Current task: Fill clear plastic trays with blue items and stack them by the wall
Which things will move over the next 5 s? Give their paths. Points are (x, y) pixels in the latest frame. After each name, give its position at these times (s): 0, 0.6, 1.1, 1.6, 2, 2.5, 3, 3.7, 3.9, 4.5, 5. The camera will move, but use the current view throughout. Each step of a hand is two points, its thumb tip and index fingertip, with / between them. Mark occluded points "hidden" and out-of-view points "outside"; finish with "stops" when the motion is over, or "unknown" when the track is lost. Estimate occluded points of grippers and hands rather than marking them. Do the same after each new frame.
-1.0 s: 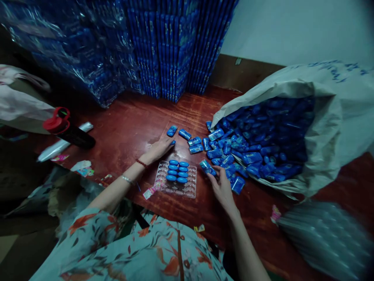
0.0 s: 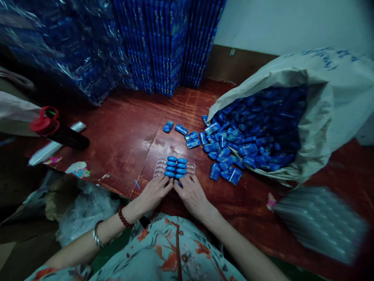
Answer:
small blue packet: (168, 126) (167, 126) (154, 146) (141, 157) (137, 165) (165, 189) (171, 184) stops
small blue packet: (215, 172) (213, 170) (210, 187) (183, 188) (182, 188) stops
small blue packet: (192, 137) (192, 137) (192, 137) (192, 137) (192, 137) (192, 137) (192, 137) (192, 137) (192, 137) (195, 133) (158, 155)
small blue packet: (193, 144) (193, 144) (193, 144) (193, 144) (193, 144) (193, 144) (193, 144) (193, 144) (193, 144) (201, 154) (205, 171)
left hand: (165, 185)/(174, 181) (172, 133)/(170, 124) (155, 151)/(157, 144) (137, 166)/(149, 164) (137, 167)/(139, 162) (162, 191)/(168, 186) (163, 189)/(175, 182) (168, 189)/(175, 180) (180, 146)/(182, 147) (192, 135)/(197, 134) (158, 156)/(159, 149)
right hand: (177, 183)/(174, 181) (216, 168)/(217, 162) (211, 186)/(208, 178) (191, 194)/(182, 188) (183, 189)/(176, 187) (186, 191)/(179, 183) (185, 190)/(179, 183) (195, 180)/(189, 174) (204, 153)/(197, 145) (204, 155)/(203, 153) (207, 174)/(204, 167)

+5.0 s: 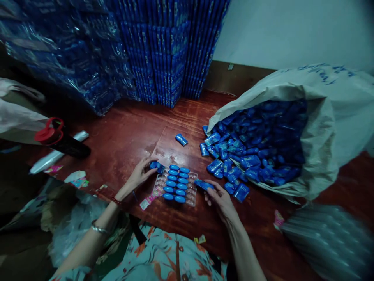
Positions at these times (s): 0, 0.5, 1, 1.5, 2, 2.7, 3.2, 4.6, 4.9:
small blue packet: (157, 167) (160, 168) (165, 167) stops
small blue packet: (204, 185) (198, 176) (193, 175) (194, 172) stops
small blue packet: (181, 140) (181, 140) (181, 140) (181, 140) (182, 140) (157, 169) (163, 169) stops
small blue packet: (204, 149) (204, 149) (204, 149) (204, 149) (198, 150) (195, 182) (192, 177) stops
small blue packet: hidden hidden hidden hidden hidden hidden hidden (151, 176) (159, 177)
left hand: (156, 168)/(158, 161) (158, 170)/(161, 165) (162, 165)/(166, 166) (165, 168)/(171, 164) (184, 141)/(180, 138) (156, 171)/(158, 168) (161, 174)/(166, 174) (151, 178)/(151, 175) (154, 180)/(162, 175)
right hand: (207, 188)/(204, 181) (200, 177)/(198, 176) (199, 176)/(195, 174) (200, 162)/(197, 162) (199, 154)/(198, 144) (201, 188)/(196, 179) (193, 183)/(187, 176) (200, 192)/(188, 186) (194, 187)/(184, 181)

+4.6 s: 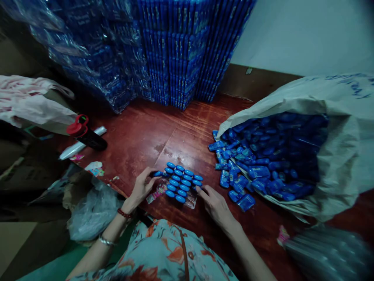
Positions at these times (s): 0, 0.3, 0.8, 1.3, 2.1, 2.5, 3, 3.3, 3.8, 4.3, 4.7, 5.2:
small blue packet: (158, 174) (166, 175) stops
small blue packet: hidden hidden hidden (216, 197) (156, 183) (159, 179) (163, 180) stops
small blue packet: hidden hidden (228, 179) (232, 189) (199, 192) (194, 189) stops
small blue packet: hidden hidden hidden hidden (229, 211) (229, 211) (229, 211) (229, 211) (228, 205) (188, 230) (154, 187) (159, 182)
small blue packet: hidden hidden hidden (217, 187) (217, 187) (217, 187) (217, 187) (216, 186) (230, 178) (197, 195) (190, 193) (191, 191)
left hand: (158, 176)/(159, 173) (161, 178)/(168, 175) (159, 178)/(171, 175) (214, 206)/(223, 197) (155, 183)/(154, 177) (155, 180)/(157, 177) (160, 184)/(166, 182) (157, 182)/(165, 179) (230, 221)/(233, 217) (181, 228)/(195, 220) (149, 189)/(152, 184) (155, 186)/(164, 185)
right hand: (203, 195)/(192, 188) (198, 190)/(189, 183) (228, 186)/(232, 176) (228, 193)/(230, 182) (204, 197)/(200, 189) (198, 194)/(190, 190) (203, 195)/(200, 185) (217, 190)/(217, 179) (228, 179)/(229, 172) (201, 199)/(197, 191) (193, 195)/(186, 193) (214, 179)/(212, 169)

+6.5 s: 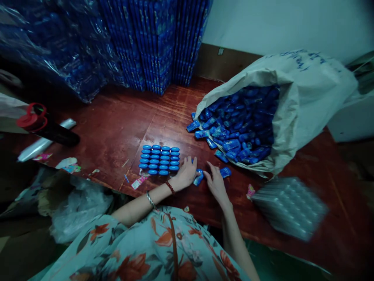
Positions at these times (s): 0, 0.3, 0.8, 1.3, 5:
small blue packet: (191, 162) (190, 180) (171, 194) (133, 173) hidden
small blue packet: (199, 177) (210, 192) (203, 190) (173, 177) hidden
left hand: (198, 173)/(198, 159) (191, 188)/(194, 176) (174, 194)/(175, 192) (130, 176)/(132, 172) outside
right hand: (205, 170)/(205, 161) (207, 178)/(205, 170) (199, 191)/(201, 186) (187, 182)/(188, 178) unknown

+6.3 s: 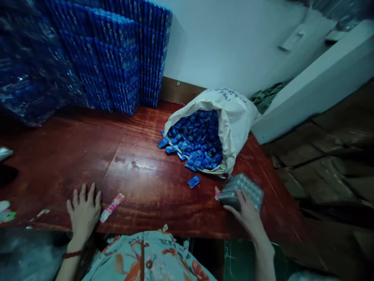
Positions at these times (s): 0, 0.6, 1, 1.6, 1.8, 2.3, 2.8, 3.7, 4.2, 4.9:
clear plastic tray: (245, 191) (242, 191) (241, 189) (269, 194) (235, 167) (125, 173) (126, 180) (134, 176) (120, 176) (108, 162)
clear plastic tray: hidden hidden hidden (270, 197) (236, 169) (126, 174) (126, 183) (135, 177) (142, 174) (154, 182)
left hand: (99, 194)/(93, 184) (99, 193)/(93, 184) (98, 193)/(93, 184) (97, 193)/(90, 183) (107, 192)/(102, 180) (124, 201)/(123, 186) (122, 196)/(122, 184) (124, 194)/(125, 185) (116, 185)/(110, 184) (98, 165)/(91, 156)
right hand: (232, 196)/(239, 187) (234, 203)/(233, 200) (233, 198)/(233, 197) (245, 185)/(238, 185) (210, 179)/(207, 177) (117, 193)/(115, 193) (119, 190)/(117, 191) (124, 187)/(118, 189) (143, 192)/(137, 191) (169, 159)/(169, 154)

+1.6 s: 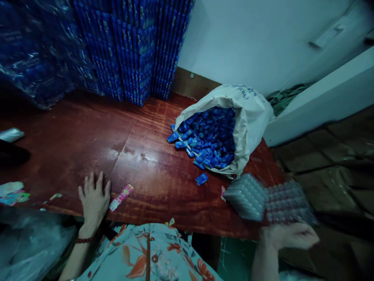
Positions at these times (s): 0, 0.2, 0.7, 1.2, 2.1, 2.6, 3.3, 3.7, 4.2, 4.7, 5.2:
clear plastic tray: (288, 203) (256, 172) (137, 165) (137, 173) (145, 169) (130, 167) (119, 153) stops
clear plastic tray: (288, 205) (256, 174) (138, 167) (138, 176) (146, 171) (154, 168) (164, 178) (166, 178) (156, 180) (153, 183) (153, 183)
small blue packet: hidden hidden hidden hidden hidden hidden hidden hidden (168, 149) (174, 152) (161, 155)
left hand: (108, 183)/(100, 172) (119, 184)/(114, 171) (136, 194)/(134, 178) (135, 189)/(133, 176) (136, 187)/(135, 177) (127, 177)/(120, 175) (110, 155)/(102, 146) (163, 190)/(168, 175) (157, 176)/(161, 169) (175, 161)/(175, 143) (160, 158)/(161, 151)
right hand: (262, 191)/(252, 189) (227, 181)/(222, 179) (130, 186)/(127, 186) (131, 183)/(129, 184) (137, 180)/(131, 182) (154, 187)/(149, 185) (180, 156)/(181, 151) (190, 138)/(196, 135) (187, 149)/(190, 140) (195, 146)/(200, 144) (186, 156)/(185, 150)

